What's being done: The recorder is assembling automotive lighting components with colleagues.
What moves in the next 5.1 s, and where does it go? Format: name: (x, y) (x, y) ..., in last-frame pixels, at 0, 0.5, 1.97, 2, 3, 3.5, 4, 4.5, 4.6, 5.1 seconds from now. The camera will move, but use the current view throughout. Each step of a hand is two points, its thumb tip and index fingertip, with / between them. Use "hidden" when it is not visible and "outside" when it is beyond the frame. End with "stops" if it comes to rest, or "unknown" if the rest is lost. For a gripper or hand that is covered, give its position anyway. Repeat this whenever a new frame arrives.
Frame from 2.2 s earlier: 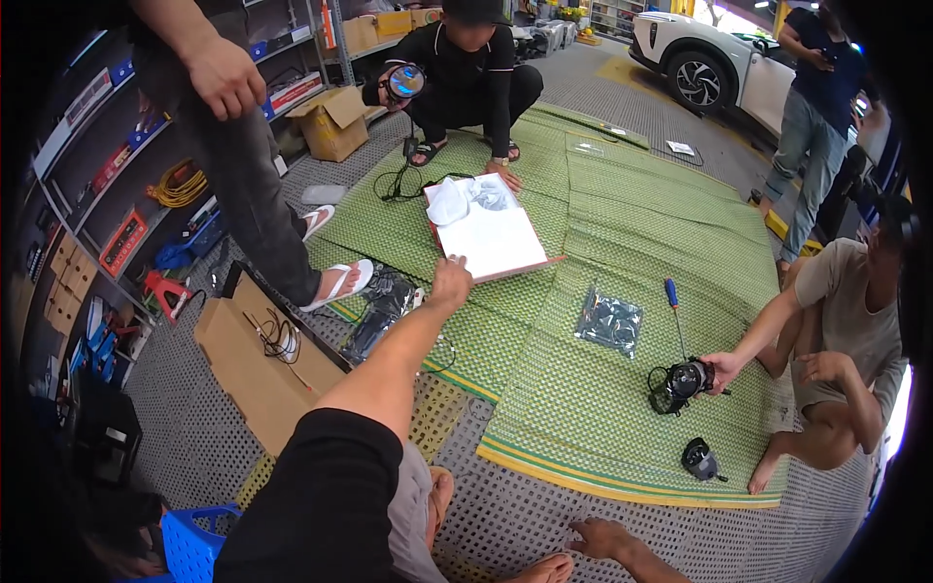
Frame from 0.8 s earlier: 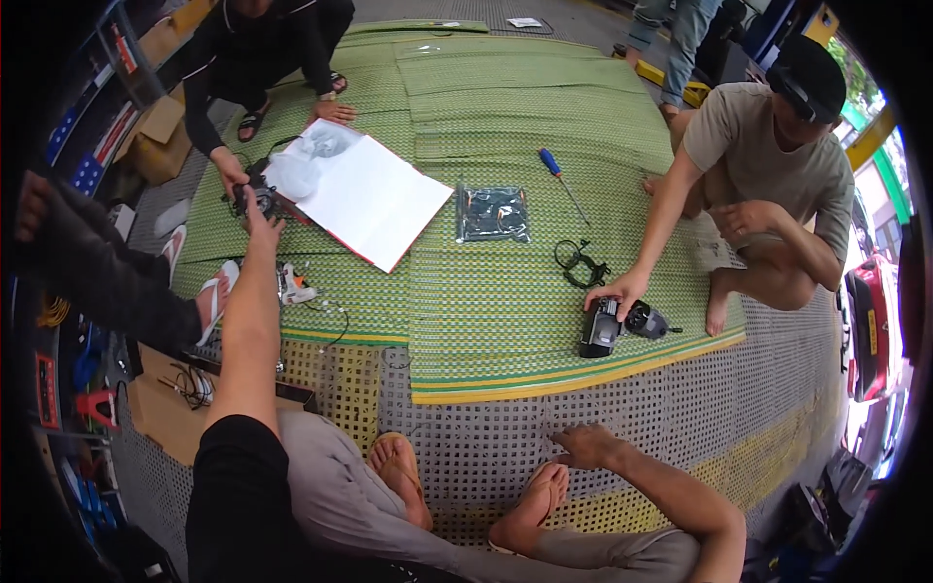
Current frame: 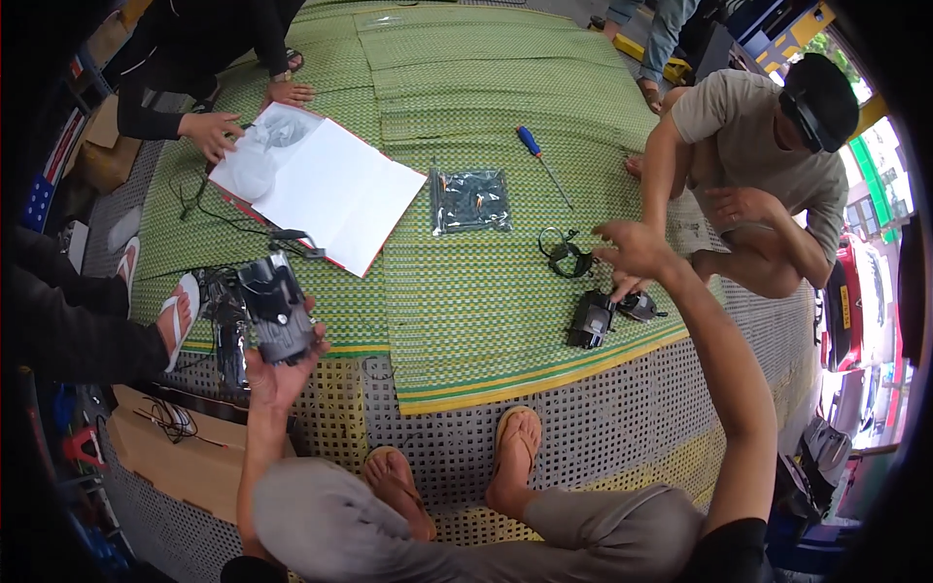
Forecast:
black and grey projector lamp with blue lens: (277, 308) (395, 242) (434, 333) (434, 333) (451, 324) (450, 327) (438, 332) stops
screwdriver with blue and orange handle: (541, 160) (540, 158) (533, 268) (533, 268) (545, 256) (551, 263) (539, 287) (522, 293) stops
black cable with inline driver module: (233, 224) (305, 231) (362, 266) stops
left hand: (247, 340)/(284, 293) (353, 292)/(380, 291) (450, 335)/(462, 326) (450, 334)/(461, 325) (464, 331)/(465, 327) (469, 334)/(463, 329) (460, 332)/(457, 328) (444, 335)/(440, 334) stops
right hand: (595, 254)/(595, 233) (559, 193)/(563, 184) (588, 246)/(524, 248) (587, 245)/(524, 248) (543, 236)/(542, 224) (569, 240)/(606, 213) (576, 243)/(594, 248) (566, 272)/(566, 246) (564, 266)/(564, 243) (555, 272)/(561, 241)

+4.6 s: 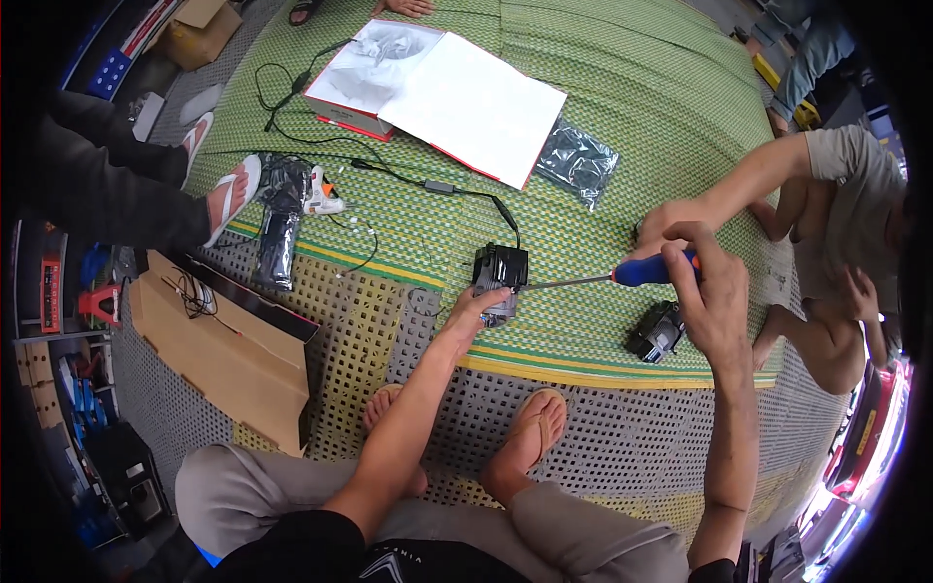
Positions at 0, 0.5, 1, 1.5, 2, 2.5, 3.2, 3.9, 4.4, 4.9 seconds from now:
black and grey projector lamp with blue lens: (499, 281) (499, 281) (499, 279) (501, 280) (498, 279) (499, 280) (504, 279) (518, 270) stops
screwdriver with blue and orange handle: (614, 277) (614, 276) (610, 268) (611, 271) (621, 274) (615, 276) (648, 264) (602, 352) (598, 398) (613, 429)
left hand: (505, 290)/(503, 287) (502, 286)/(500, 285) (504, 285)/(508, 290) (507, 285)/(510, 290) (501, 285)/(504, 289) (505, 284)/(504, 288) (512, 285)/(509, 286) (528, 294)/(477, 260) (580, 271)/(596, 289) (585, 284)/(590, 306)
right hand: (667, 264)/(674, 238) (661, 267)/(676, 235) (660, 254)/(672, 229) (660, 277)/(673, 235) (648, 261)/(671, 228) (611, 292)/(632, 254) (585, 270)/(589, 252) (588, 317)/(591, 302) (586, 354)/(588, 339) (586, 396)/(583, 385)

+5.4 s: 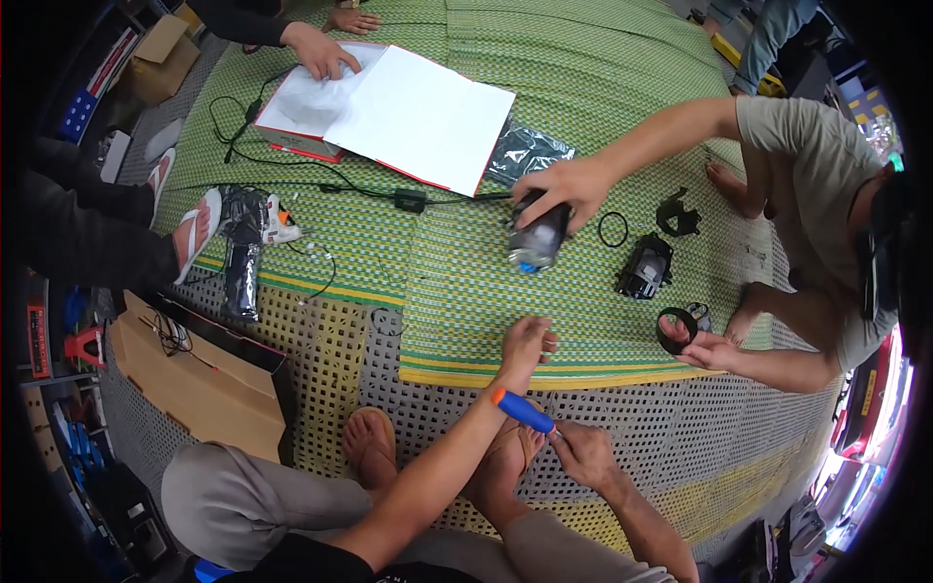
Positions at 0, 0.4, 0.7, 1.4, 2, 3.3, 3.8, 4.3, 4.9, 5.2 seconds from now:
black and grey projector lamp with blue lens: (538, 232) (538, 232) (538, 232) (538, 232) (538, 232) (523, 282) (465, 258) (500, 278) stops
screwdriver with blue and orange handle: (551, 429) (558, 417) (549, 405) (537, 390) (546, 386) (627, 427) (692, 384) (599, 304) stops
black cable with inline driver module: (410, 200) (410, 200) (410, 200) (410, 200) (410, 200) (547, 205) (425, 220) (434, 221) stops
left hand: (543, 317)/(549, 324) (465, 261)/(485, 244) unknown
right hand: (555, 438)/(551, 428) (559, 425)/(563, 417) (552, 415)/(555, 407) (541, 400)/(547, 390) (549, 397)/(552, 384) (603, 437)/(616, 426) (746, 410)/(732, 350) (678, 345)/(611, 272) (685, 327)/(626, 267) (666, 317)/(634, 267)

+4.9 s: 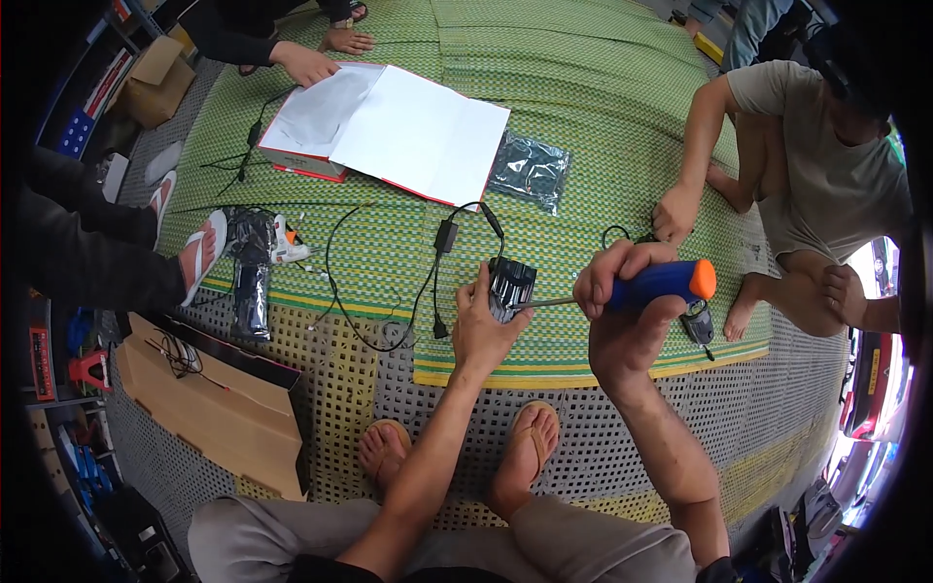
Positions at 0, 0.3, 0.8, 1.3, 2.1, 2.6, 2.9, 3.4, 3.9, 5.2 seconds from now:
screwdriver with blue and orange handle: (612, 293) (609, 294) (597, 301) (588, 279) (594, 253) (583, 256) (579, 252) (630, 224) (548, 212) (649, 315)
left hand: (528, 313)/(480, 264) (526, 310)/(472, 266) (518, 314)/(470, 270) (516, 316)/(478, 270) (519, 309)/(479, 267) (509, 304)/(483, 267) (504, 302)/(475, 264) (497, 298)/(484, 274) (502, 292)/(497, 285) (562, 298)/(558, 295)
right hand: (686, 312)/(629, 265) (668, 306)/(635, 265) (625, 291)/(659, 289) (618, 290)/(633, 258) (611, 256)/(622, 214) (608, 256)/(620, 221) (597, 254)/(602, 209) (549, 243)/(569, 198) (586, 230)/(593, 174) (630, 313)/(651, 292)

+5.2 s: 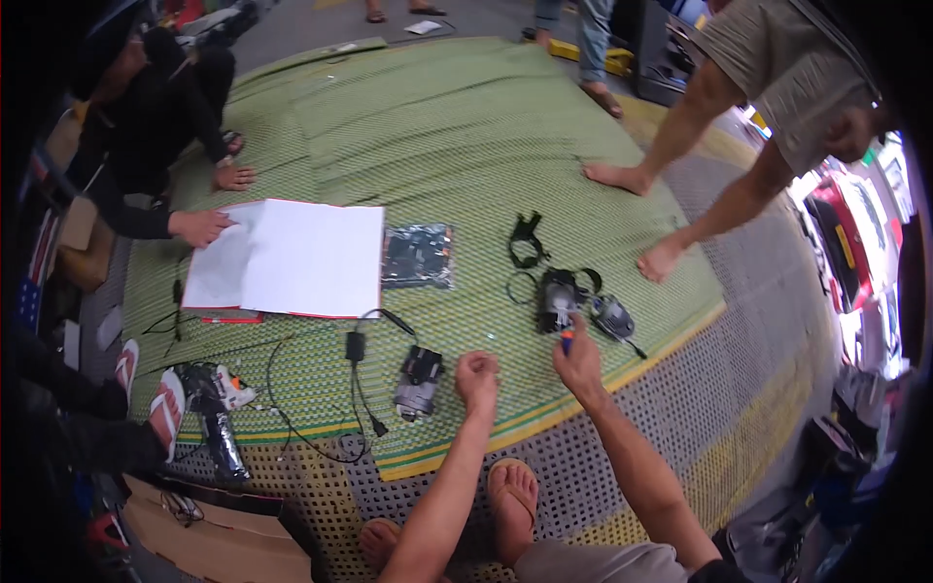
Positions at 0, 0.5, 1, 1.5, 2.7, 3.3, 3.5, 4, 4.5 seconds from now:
black and grey projector lamp with blue lens: (418, 382) (418, 382) (427, 378) (421, 391) (429, 405) stops
screwdriver with blue and orange handle: (569, 347) (568, 365) (557, 450) (540, 442) stops
black cable with inline driver module: (356, 347) (356, 347) (356, 347) (356, 347) (361, 352) (360, 366) (361, 366) (363, 365) (320, 358)
left hand: (491, 358)/(487, 357) (504, 361)/(492, 353) (450, 397)/(397, 376) (430, 413)/(409, 393) (409, 336)/(422, 332) (399, 333)/(410, 340) (394, 327)/(401, 337) (396, 338)/(393, 337) (335, 318)/(343, 329)
right hand: (560, 347)/(574, 318) (561, 346)/(577, 316) (527, 403)/(533, 382) (430, 376)/(439, 342) (421, 347)/(409, 339) (417, 358)/(411, 349) (417, 361)/(413, 350) (417, 359)/(417, 354) (421, 362)/(422, 359)

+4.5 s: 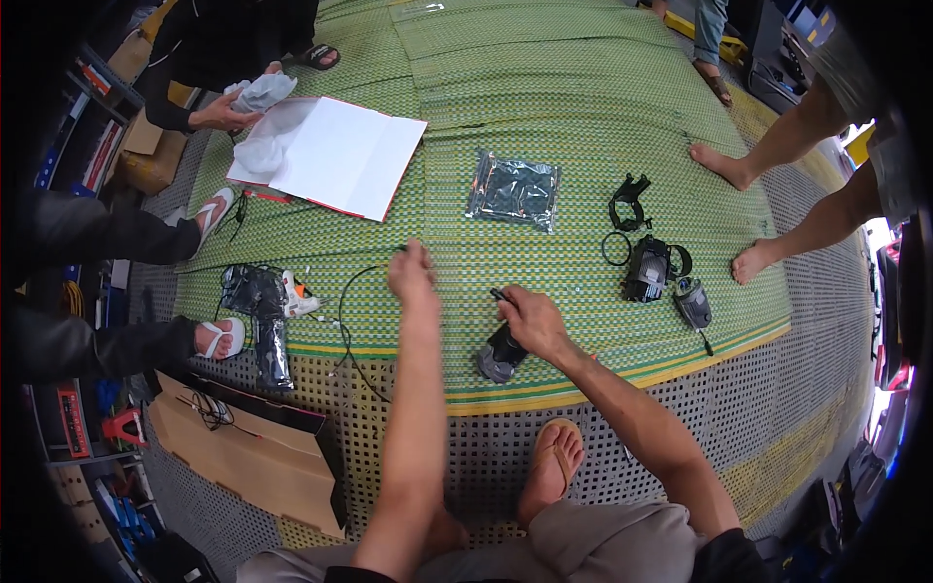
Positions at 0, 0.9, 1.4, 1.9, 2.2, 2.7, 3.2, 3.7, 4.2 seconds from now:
black and grey projector lamp with blue lens: (503, 353) (487, 319) (490, 313) (484, 315) (504, 317) (489, 322) (484, 295) (479, 301) (479, 301)
black cable with inline driver module: (397, 277) (375, 238) stops
left hand: (421, 239)/(428, 251) (503, 345)/(441, 297) (506, 336)/(454, 290) (499, 332)/(477, 305) (527, 341)/(475, 301) (507, 339)/(467, 324) (494, 317)/(455, 284) (465, 217)/(427, 185) (365, 205)/(357, 172)
right hand: (503, 300)/(504, 297) (501, 301)/(504, 283) (521, 289)/(516, 284) (514, 296)/(518, 277) (522, 299)/(528, 289) (519, 312)/(531, 299) (590, 320)/(598, 309) (631, 285)/(653, 268) (623, 314)/(640, 297)

